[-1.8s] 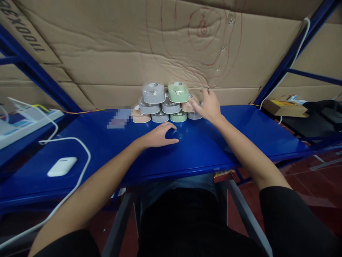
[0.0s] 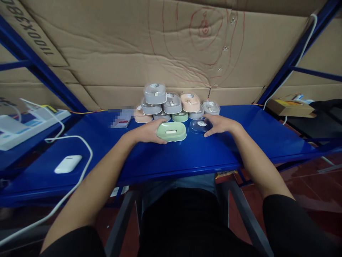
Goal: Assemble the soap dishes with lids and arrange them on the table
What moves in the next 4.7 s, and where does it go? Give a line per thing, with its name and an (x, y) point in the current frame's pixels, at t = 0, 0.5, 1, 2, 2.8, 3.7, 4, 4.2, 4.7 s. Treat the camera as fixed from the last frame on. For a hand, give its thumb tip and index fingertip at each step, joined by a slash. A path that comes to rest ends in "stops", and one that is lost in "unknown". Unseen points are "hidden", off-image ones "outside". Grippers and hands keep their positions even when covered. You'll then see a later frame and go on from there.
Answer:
green soap dish body: (172, 132) (180, 134) (184, 143) (185, 145) (182, 145) (185, 135) (187, 139) (200, 139) (232, 111)
clear lid of green soap dish: (200, 126) (205, 124) (205, 124) (185, 139) (183, 140) (185, 131) (187, 134) (200, 134) (232, 108)
left hand: (166, 144)/(170, 123) (176, 148)/(179, 121) (167, 139)/(167, 118) (168, 139)/(169, 119) (169, 140)/(169, 119) (182, 146)/(182, 125) (184, 150)/(183, 132) (184, 150)/(185, 133) (182, 146)/(183, 135)
right hand: (204, 137)/(198, 119) (178, 148)/(174, 125) (189, 158)/(178, 132) (186, 151)/(179, 130) (186, 157)/(176, 129) (188, 149)/(180, 124) (192, 153)/(183, 127) (204, 153)/(199, 127) (225, 119)/(239, 112)

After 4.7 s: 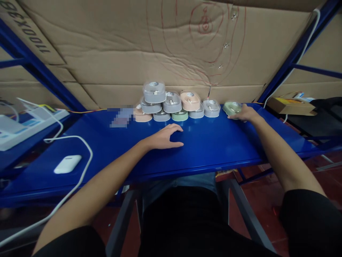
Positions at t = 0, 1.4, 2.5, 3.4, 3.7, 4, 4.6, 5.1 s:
peach soap dish body: (190, 102) (194, 110) (174, 132) (185, 142) (185, 144) (185, 144) (180, 145) (178, 145)
clear lid of peach soap dish: (190, 97) (195, 105) (199, 125) (208, 123) (201, 124) (197, 121) (180, 140) (179, 140)
left hand: (183, 145)/(184, 134) (178, 135)/(175, 114) (169, 144)/(172, 122) (164, 138)/(166, 117) (165, 139)/(166, 118) stops
right hand: (226, 118)/(240, 110) (201, 119)/(197, 102) (196, 138)/(194, 117) (190, 156)/(179, 131) (194, 130)/(197, 118) (191, 132)/(191, 113) (173, 154)/(177, 135) (173, 156)/(175, 135)

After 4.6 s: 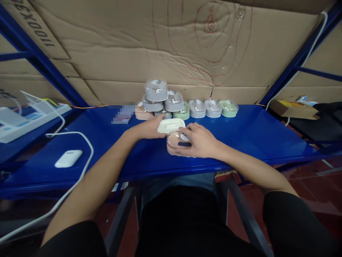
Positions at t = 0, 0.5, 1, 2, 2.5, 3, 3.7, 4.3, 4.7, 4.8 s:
peach soap dish body: (181, 144) (178, 144) (186, 130) (186, 133) (220, 118) (242, 109) stops
clear lid of peach soap dish: (181, 139) (180, 139) (188, 126) (187, 129) (222, 113) (242, 105) stops
white soap dish tray: (171, 126) (172, 126) (175, 138) hidden hidden hidden hidden hidden hidden hidden
gray soap dish body: (197, 109) (197, 109) (197, 109) (197, 109) (197, 109) (197, 109) (195, 109) (189, 134) (178, 132) (175, 132)
clear lid of gray soap dish: (197, 105) (197, 105) (197, 105) (197, 105) (197, 105) (197, 105) (196, 105) (189, 130) (200, 120) (201, 121)
left hand: (167, 137)/(169, 117) (168, 137)/(168, 119) (181, 146)/(181, 119) (184, 145)/(184, 123) (182, 143)/(182, 130) (181, 143)/(182, 131) (181, 143)/(182, 133) (182, 148)/(184, 121) (173, 144)/(176, 123) (171, 144)/(174, 123)
right hand: (174, 153)/(178, 133) (174, 154)/(176, 133) (185, 142)/(182, 117) (189, 147)/(183, 123) unknown

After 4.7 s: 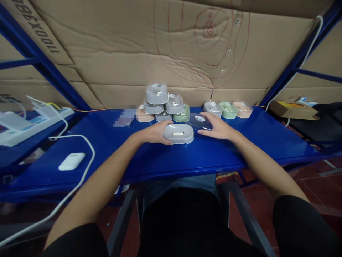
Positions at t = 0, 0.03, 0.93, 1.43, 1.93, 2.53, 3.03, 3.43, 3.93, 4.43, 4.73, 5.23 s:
gray soap dish body: (178, 134) (176, 134) (182, 131) (184, 145) (184, 145) (181, 145) (180, 146) (179, 146) (189, 133) (189, 134) (203, 127) (202, 119)
clear lid of gray soap dish: (201, 122) (201, 123) (213, 126) (213, 126) (197, 119) (181, 140) (181, 140) (180, 141) (189, 128) (190, 129) (202, 122) (202, 115)
white soap dish tray: hidden hidden (165, 130) (171, 128) (171, 128) (169, 128) (170, 128) (170, 128) (185, 143) hidden hidden hidden
left hand: (174, 146)/(177, 125) (172, 145)/(175, 125) (169, 142)/(174, 120) (166, 139)/(168, 123) (166, 139)/(168, 123) (168, 139)/(169, 124) (167, 139)/(169, 124) (167, 139)/(168, 123) (183, 145)/(185, 123) (184, 142)/(184, 121) (180, 135)/(181, 123) (181, 136)/(182, 126)
right hand: (196, 134)/(195, 116) (198, 134)/(197, 116) (180, 143)/(181, 120) (185, 141)/(186, 124) (190, 132)/(191, 112) (181, 153)/(174, 128) (179, 154)/(175, 130) (179, 157)/(174, 134) (190, 143)/(184, 119) (190, 145)/(185, 121) (196, 127)/(210, 118) (197, 141)/(198, 134)

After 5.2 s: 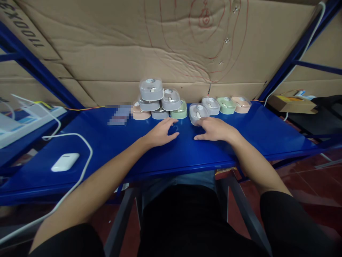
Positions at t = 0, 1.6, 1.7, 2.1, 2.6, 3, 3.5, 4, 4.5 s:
gray soap dish body: (199, 115) (195, 109) stops
clear lid of gray soap dish: (199, 111) (195, 104) stops
gray soap dish body: (151, 91) hidden hidden (177, 113) (182, 131) (174, 129) (180, 132) (185, 139) (185, 140)
clear lid of gray soap dish: (151, 85) hidden hidden (176, 108) (182, 126) (202, 123) (210, 122) (210, 122) (204, 122)
left hand: (178, 133)/(179, 123) (178, 133)/(183, 123) (178, 133)/(182, 123) (174, 131)/(173, 112) (179, 144)/(180, 118) (170, 142)/(172, 118) (175, 145)/(180, 119) (165, 137)/(166, 115) (167, 137)/(166, 116)

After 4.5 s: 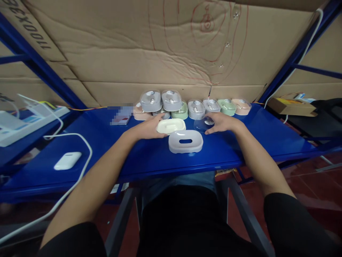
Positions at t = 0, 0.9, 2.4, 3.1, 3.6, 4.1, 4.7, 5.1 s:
gray soap dish body: (185, 141) (181, 142) (184, 132) (183, 135) (239, 90) (236, 99) stops
clear lid of gray soap dish: (205, 124) (181, 137) (184, 128) (183, 131) (240, 86) (236, 96) stops
gray soap dish with clear lid: (172, 101) (172, 101) (172, 101) (172, 101) (172, 101) (172, 101) (168, 99) (179, 102)
left hand: (168, 137)/(168, 117) (167, 137)/(168, 116) (182, 144)/(182, 120) (178, 146)/(180, 127) (168, 109)/(162, 124) (170, 114)/(167, 130) (173, 127)/(169, 129) (173, 123)/(168, 111)
right hand: (205, 134)/(202, 119) (179, 151)/(180, 132) (184, 144)/(181, 121) (189, 150)/(180, 122) (227, 97)/(246, 85) (236, 90)/(245, 91) (158, 105)/(170, 90) (183, 111)/(185, 98)

